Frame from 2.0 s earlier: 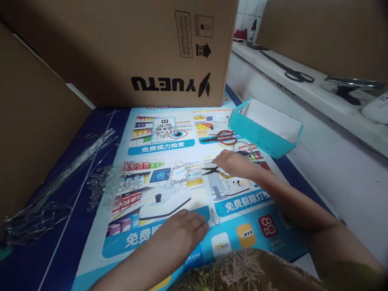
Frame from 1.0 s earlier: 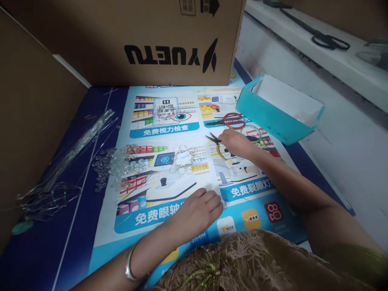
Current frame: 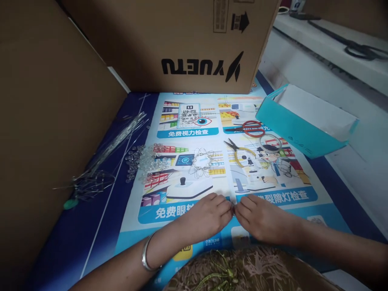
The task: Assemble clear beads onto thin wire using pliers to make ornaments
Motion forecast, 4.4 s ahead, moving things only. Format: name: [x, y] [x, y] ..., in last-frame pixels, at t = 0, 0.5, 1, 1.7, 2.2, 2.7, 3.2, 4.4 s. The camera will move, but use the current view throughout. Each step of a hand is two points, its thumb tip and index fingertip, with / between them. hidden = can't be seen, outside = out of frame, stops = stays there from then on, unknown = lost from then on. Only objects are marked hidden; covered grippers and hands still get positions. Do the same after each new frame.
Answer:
thin wire piece with clear beads: [234, 209] [231, 204] [227, 192] [220, 191] [219, 193] [220, 191] [219, 192] [220, 197]
left hand: [229, 217]/[230, 214] [228, 211]/[229, 210] [223, 199]/[228, 188] [221, 192]/[218, 196] [220, 191]/[219, 198] [221, 191]/[218, 198] [219, 190]/[220, 197] [150, 190]/[154, 185]
right hand: [245, 221]/[242, 218] [243, 225]/[248, 226] [236, 199]/[234, 199] [223, 193]/[224, 195] [224, 191]/[225, 194] [223, 193]/[223, 194] [222, 194]/[226, 200] [222, 200]/[223, 204]

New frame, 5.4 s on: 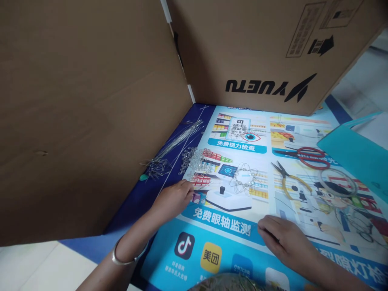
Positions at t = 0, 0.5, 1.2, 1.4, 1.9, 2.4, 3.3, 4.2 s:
thin wire piece with clear beads: [258, 226] [258, 222] [261, 221] [261, 221] [259, 218] [248, 207] [251, 201] [251, 204]
left hand: [191, 191]/[190, 194] [207, 207]/[207, 208] [191, 193]/[192, 193] [199, 199]/[199, 198] [210, 207]/[208, 209] [223, 209]/[222, 209] [240, 204]/[243, 207] [250, 202]/[248, 204]
right hand: [261, 231]/[264, 239] [262, 226]/[261, 232] [266, 225]/[267, 231] [266, 225]/[266, 231] [263, 228]/[258, 218] [258, 218]/[251, 211] [259, 205]/[257, 209] [257, 204]/[254, 205]

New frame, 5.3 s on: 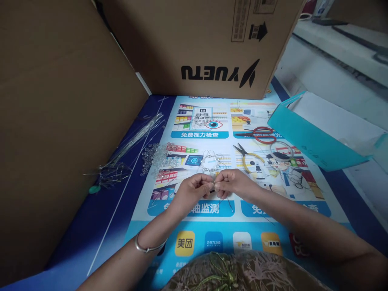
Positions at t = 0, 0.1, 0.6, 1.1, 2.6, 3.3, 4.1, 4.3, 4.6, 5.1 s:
yellow-handled pliers: [245, 154] [245, 154] [245, 154] [241, 154] [259, 137] [261, 136] [244, 151] [245, 151] [240, 151] [246, 153]
thin wire piece with clear beads: [214, 185] [214, 185] [209, 176] [207, 174] [214, 182] [242, 158] [164, 176] [164, 177] [180, 178] [213, 186]
left hand: [213, 185]/[213, 183] [212, 186]/[213, 186] [202, 173]/[204, 177] [201, 172]/[202, 177] [212, 182]/[211, 186] [236, 161]/[236, 161] [163, 186]/[162, 187] [164, 186]/[161, 188] [178, 183]/[178, 188] [210, 191]/[211, 193]
right hand: [214, 185]/[216, 187] [213, 188]/[216, 189] [246, 158]/[250, 153] [246, 160]/[243, 157] [256, 140]/[252, 140] [256, 140]/[253, 140] [243, 154]/[245, 146] [244, 154]/[245, 146] [236, 159]/[233, 152] [222, 186]/[220, 187]

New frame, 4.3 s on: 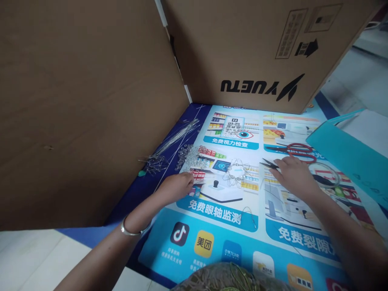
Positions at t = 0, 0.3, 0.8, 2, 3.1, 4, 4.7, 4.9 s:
thin wire piece with clear beads: [194, 176] [209, 180] [239, 195] [232, 225] [236, 203] [244, 188] [246, 187] [245, 184]
left hand: [192, 184]/[189, 186] [207, 185]/[206, 189] [236, 199]/[237, 202] [224, 230]/[222, 235] [225, 204]/[226, 208] [241, 186]/[240, 187] [242, 186]/[244, 184] [242, 186]/[243, 185]
right hand: [273, 169]/[276, 162] [266, 174]/[263, 166] [248, 198]/[245, 198] [244, 227]/[244, 227] [246, 207]/[247, 211] [249, 189]/[248, 188] stops

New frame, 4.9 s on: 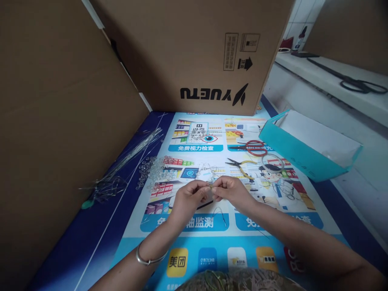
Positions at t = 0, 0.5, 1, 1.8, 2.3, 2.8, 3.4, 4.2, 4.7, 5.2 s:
yellow-handled pliers: [239, 165] [239, 164] [240, 163] [223, 181] [221, 187] stops
thin wire piece with clear beads: [211, 186] [205, 182] [205, 182] [201, 181] [202, 186] stops
left hand: [208, 188]/[209, 187] [202, 182]/[202, 183] [200, 182]/[199, 182] [198, 179]/[196, 184] [195, 176]/[196, 184] [198, 179]/[198, 185] [199, 180]/[198, 186] [200, 179]/[199, 185] [198, 178]/[197, 184] [195, 180]/[196, 184]
right hand: [214, 189]/[214, 189] [236, 170]/[233, 167] [245, 169]/[243, 162] [224, 186]/[225, 176] [227, 187]/[223, 180] [227, 188]/[221, 183] [227, 187]/[220, 184] [224, 192]/[223, 184] [222, 193]/[224, 185] [221, 194]/[222, 186]

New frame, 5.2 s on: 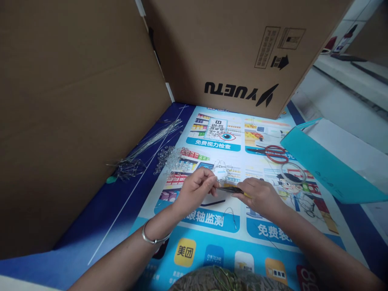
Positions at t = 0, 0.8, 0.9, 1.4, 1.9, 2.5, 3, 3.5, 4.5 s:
yellow-handled pliers: [236, 190] [237, 189] [237, 189] [232, 194] stops
left hand: [215, 177]/[215, 182] [215, 177]/[216, 182] [214, 176]/[213, 180] [215, 174]/[213, 182] [219, 179]/[216, 186] [220, 180]/[218, 186] [222, 181]/[219, 188] [222, 182]/[219, 188] [218, 180]/[218, 184]

